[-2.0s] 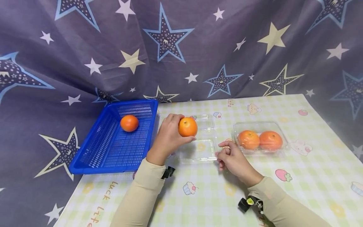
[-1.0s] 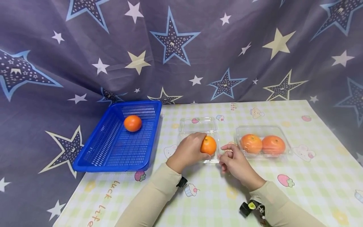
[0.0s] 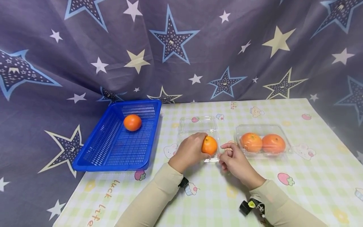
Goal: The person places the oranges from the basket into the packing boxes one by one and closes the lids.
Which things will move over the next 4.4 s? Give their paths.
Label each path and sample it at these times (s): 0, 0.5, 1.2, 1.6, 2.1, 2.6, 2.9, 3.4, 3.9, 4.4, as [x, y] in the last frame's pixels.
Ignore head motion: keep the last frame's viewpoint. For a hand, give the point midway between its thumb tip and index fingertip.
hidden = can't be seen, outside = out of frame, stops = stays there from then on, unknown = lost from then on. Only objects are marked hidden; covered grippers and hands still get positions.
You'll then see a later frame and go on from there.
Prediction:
left hand: [205, 146] [204, 144] [197, 138] [184, 129] [167, 118] [147, 109] [138, 108] [132, 111] [131, 115] [131, 118]

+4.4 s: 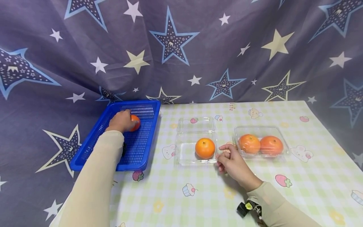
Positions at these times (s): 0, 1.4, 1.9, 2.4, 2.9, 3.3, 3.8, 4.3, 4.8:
orange: [133, 123] [132, 123] [132, 117] [139, 112] [152, 116] [167, 124] [181, 135] [183, 138] [183, 139]
left hand: [130, 118] [131, 123] [130, 115] [138, 111] [151, 116] [167, 124] [179, 135] [181, 139] [181, 139]

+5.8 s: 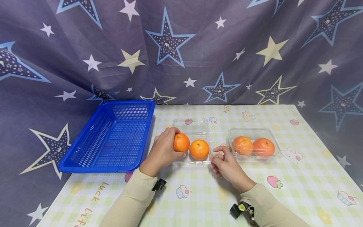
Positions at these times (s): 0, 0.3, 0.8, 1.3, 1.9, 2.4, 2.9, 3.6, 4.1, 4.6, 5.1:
orange: [181, 143] [182, 145] [182, 146] [182, 147] [181, 149] stops
left hand: [178, 144] [179, 145] [179, 146] [179, 148] [179, 149] [179, 148] [171, 131] [166, 131] [164, 130] [164, 130] [165, 134]
right hand: [207, 154] [207, 154] [207, 154] [206, 154] [206, 155] [206, 154] [207, 146] [203, 135] [204, 136] [204, 137] [206, 138]

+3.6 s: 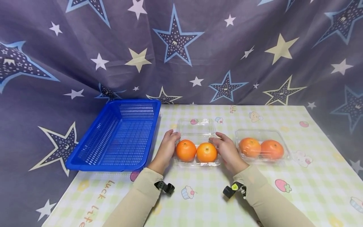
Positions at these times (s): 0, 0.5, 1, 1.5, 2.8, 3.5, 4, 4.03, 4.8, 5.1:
left hand: [172, 131] [170, 130] [170, 129] [171, 133] [169, 144] [170, 154] [172, 163] stops
right hand: [210, 135] [211, 136] [211, 137] [213, 139] [216, 144] [216, 158] [213, 163] stops

